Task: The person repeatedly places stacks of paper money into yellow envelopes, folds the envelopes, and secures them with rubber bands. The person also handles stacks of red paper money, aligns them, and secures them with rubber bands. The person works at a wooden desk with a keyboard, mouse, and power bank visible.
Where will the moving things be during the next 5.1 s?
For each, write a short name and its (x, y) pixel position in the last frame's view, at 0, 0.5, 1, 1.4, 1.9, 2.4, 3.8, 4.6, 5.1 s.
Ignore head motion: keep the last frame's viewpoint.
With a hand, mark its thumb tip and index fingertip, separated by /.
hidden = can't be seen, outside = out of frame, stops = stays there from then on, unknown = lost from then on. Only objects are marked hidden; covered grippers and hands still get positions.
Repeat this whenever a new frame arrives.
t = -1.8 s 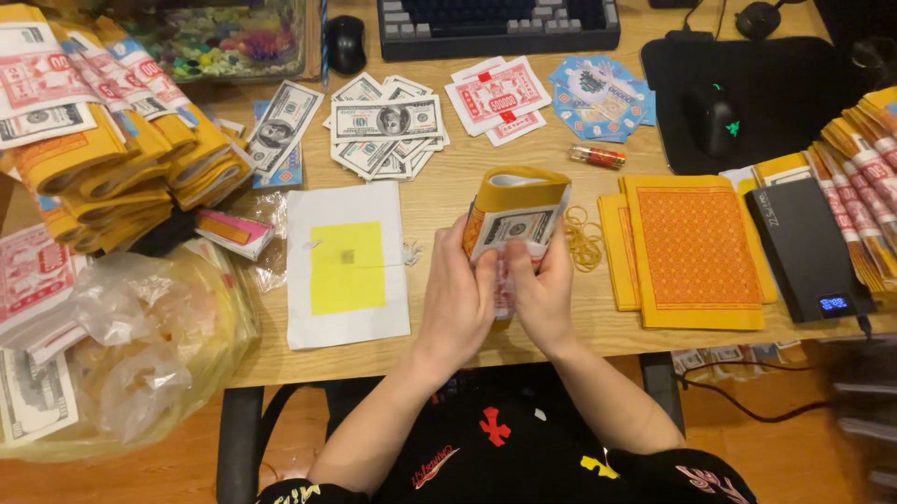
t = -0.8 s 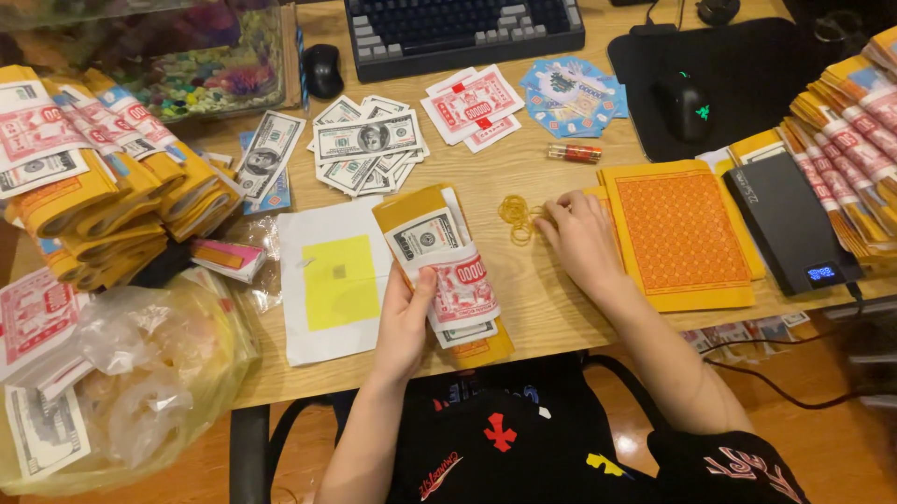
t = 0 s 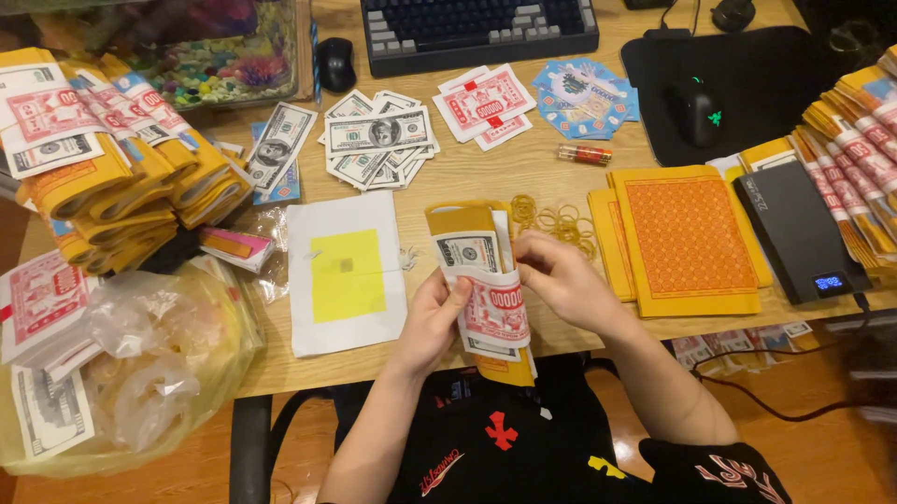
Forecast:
folded yellow paper bundle with banknotes: (484, 291) (458, 277) (487, 244) (481, 239) (482, 241) (436, 200) (479, 200) (429, 205) outside
left hand: (463, 274)/(476, 259) (444, 268)/(451, 243) (477, 264)/(460, 235) (477, 264)/(457, 248) (475, 268)/(461, 248) (483, 248)/(469, 245) (451, 220)/(422, 169) (408, 202)/(404, 179) (368, 233)/(370, 209)
right hand: (507, 267)/(501, 264) (533, 255)/(519, 221) (501, 254)/(507, 214) (494, 270)/(502, 223) (486, 280)/(491, 239) (486, 234)/(476, 223) (501, 197)/(496, 204) (478, 270)/(470, 239) outside

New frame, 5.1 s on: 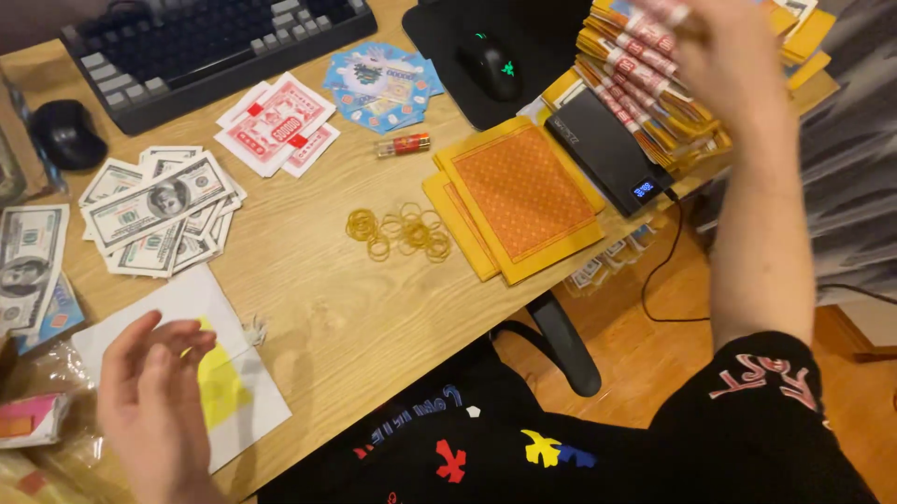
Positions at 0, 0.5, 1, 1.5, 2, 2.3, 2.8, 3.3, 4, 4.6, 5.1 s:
yellow paper sheets with orange pattern: (520, 195) (520, 195) (514, 195) (520, 193) (492, 223) (315, 252) (316, 242) (317, 245) (271, 206) (345, 334) (328, 219)
white paper with yellow square: (207, 371) (207, 371) (207, 371) (196, 378) (103, 399) (278, 281) (281, 290) (270, 299) (351, 303) (375, 335) (381, 285)
left hand: (163, 350)/(157, 319) (149, 386)/(149, 362) (180, 394)/(110, 389) (155, 407)/(63, 394) (40, 453)/(24, 393) (332, 336)/(294, 270) (332, 324)/(290, 265) (337, 326)/(292, 268) (244, 307)/(223, 291) (284, 382)/(316, 339) (299, 381)/(298, 333)
right hand: (698, 41)/(665, 17) (685, 21)/(706, 30) (537, 168)/(557, 175) (532, 174)/(548, 165) (534, 176)/(515, 128) (340, 291)/(320, 239) (346, 294)/(326, 239) (334, 300)/(321, 240) (389, 240)/(379, 193) (418, 370)/(356, 314) (425, 237)/(409, 201)

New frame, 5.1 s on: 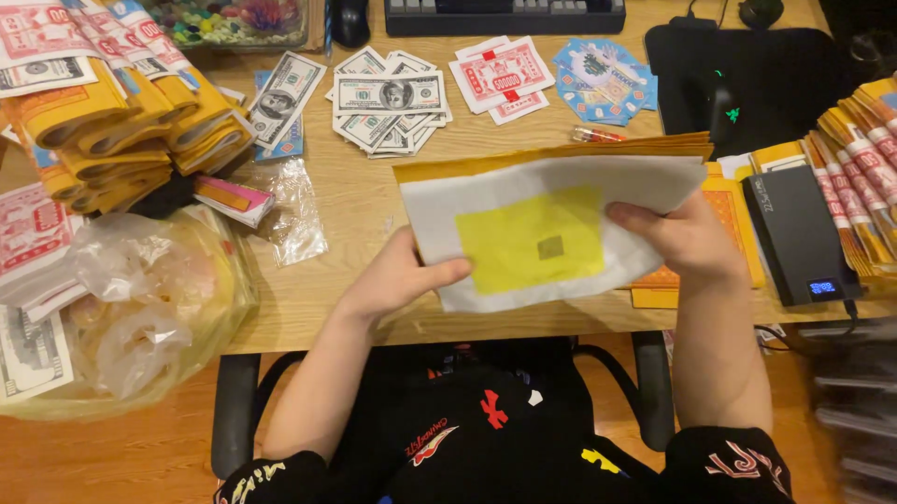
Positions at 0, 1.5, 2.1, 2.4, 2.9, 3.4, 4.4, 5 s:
yellow paper sheets with orange pattern: (554, 154) (576, 204) (561, 172) (562, 141) (503, 138) (443, 168) (458, 202) (461, 221)
hundred-dollar paper note: (390, 95) (401, 93) (399, 89) (530, 132) (485, 136) hidden hidden hidden
blue paper note: (604, 80) (604, 80) (604, 80) (604, 80) (604, 80) (579, 67) (597, 14) (483, 219)
left hand: (468, 267)/(473, 234) (374, 106)/(402, 97) (424, 95)/(445, 64) (516, 181)/(524, 141) (505, 178)/(482, 134) (438, 172)/(436, 154) (446, 188)/(454, 173) (465, 189)/(479, 179)
right hand: (615, 212)/(613, 177) (582, 200)/(572, 183) (570, 173)/(564, 152) (541, 162)/(549, 130) (505, 153)/(505, 115) (588, 47)/(601, 71) (617, 25)/(598, 15) (505, 231)/(471, 234)

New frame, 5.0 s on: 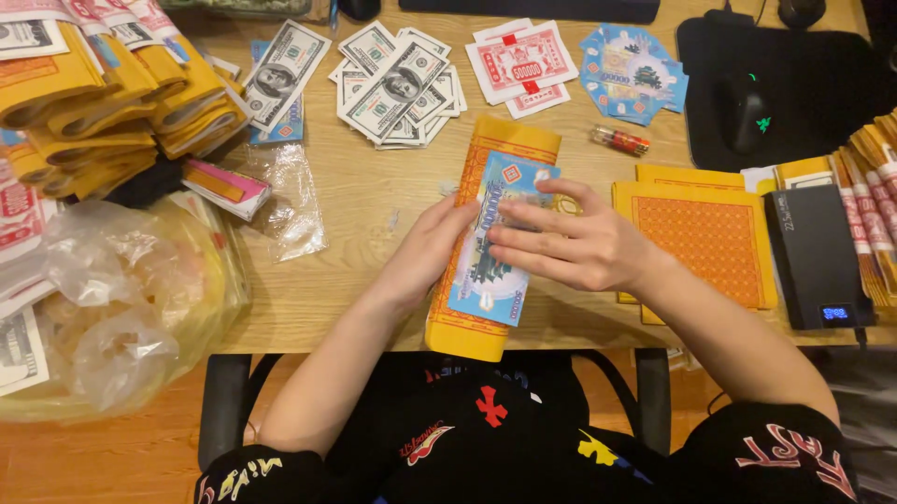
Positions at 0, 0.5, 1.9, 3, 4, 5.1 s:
yellow paper sheets with orange pattern: (479, 238) (447, 174) (399, 175) (491, 235) (439, 245) (476, 271)
hundred-dollar paper note: hidden hidden (387, 188) (476, 252) (429, 252) (465, 272)
blue paper note: (503, 238) (469, 216) hidden hidden hidden hidden
red and white paper note: (521, 62) (521, 62) (530, 27) (536, 253) (458, 254) (495, 279)
left hand: (484, 201)/(498, 188) (459, 202)/(431, 160) (386, 195)/(379, 171) (482, 254)/(479, 221) (436, 232)/(436, 214) (473, 252)/(480, 241)
right hand: (531, 260)/(491, 257) (468, 246)/(464, 176) (526, 30)/(523, 33) (520, 281)/(547, 216) (557, 184)/(561, 178) (579, 197)/(576, 192)

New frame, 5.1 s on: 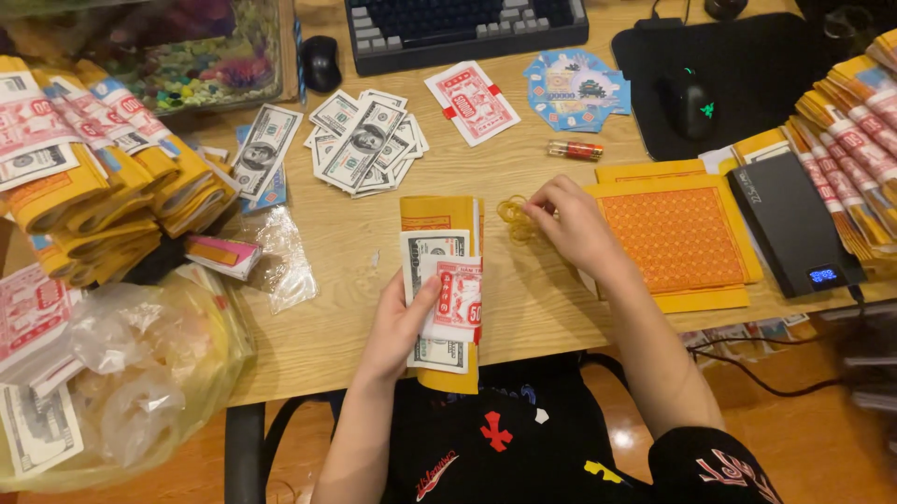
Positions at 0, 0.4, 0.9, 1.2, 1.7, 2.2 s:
yellow paper sheets with orange pattern: (442, 294) (462, 298) (437, 281) (457, 254) (429, 223) (488, 265)
hundred-dollar paper note: (432, 297) (452, 308) (428, 291) (456, 271) hidden hidden
red and white paper note: (455, 298) (473, 308) (452, 288) (471, 279) (468, 262) (465, 241)
yellow rubber band: (519, 209) (505, 266) (497, 252) hidden hidden hidden
left hand: (434, 277)/(442, 267) (460, 285)/(459, 284) (433, 274)/(434, 266) (453, 271)/(445, 234) (466, 263)/(461, 260) (338, 296)/(375, 273)
right hand: (533, 211)/(530, 207) (490, 270)/(487, 272) (519, 255)/(505, 220) (468, 264)/(473, 223) (474, 245)/(469, 234) (483, 289)/(508, 258)

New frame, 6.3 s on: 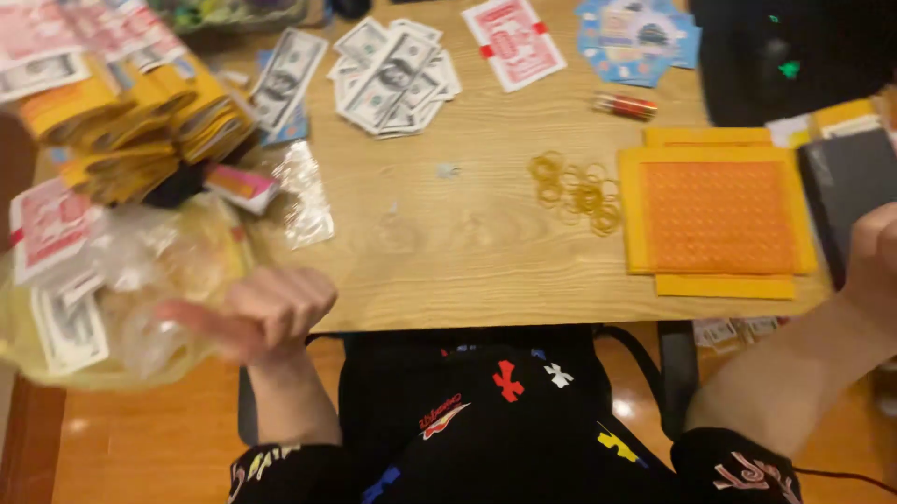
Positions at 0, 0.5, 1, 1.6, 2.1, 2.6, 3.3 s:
stack of red paper money with red band: (49, 224) (49, 224) (49, 224) (49, 224) (48, 212) (49, 212) (37, 240)
left hand: (159, 321)/(263, 342) (219, 288)/(264, 325) (74, 277)/(75, 258) (21, 236)/(3, 244) (91, 222)/(56, 219) (109, 220)/(30, 223) (44, 284)/(55, 257)

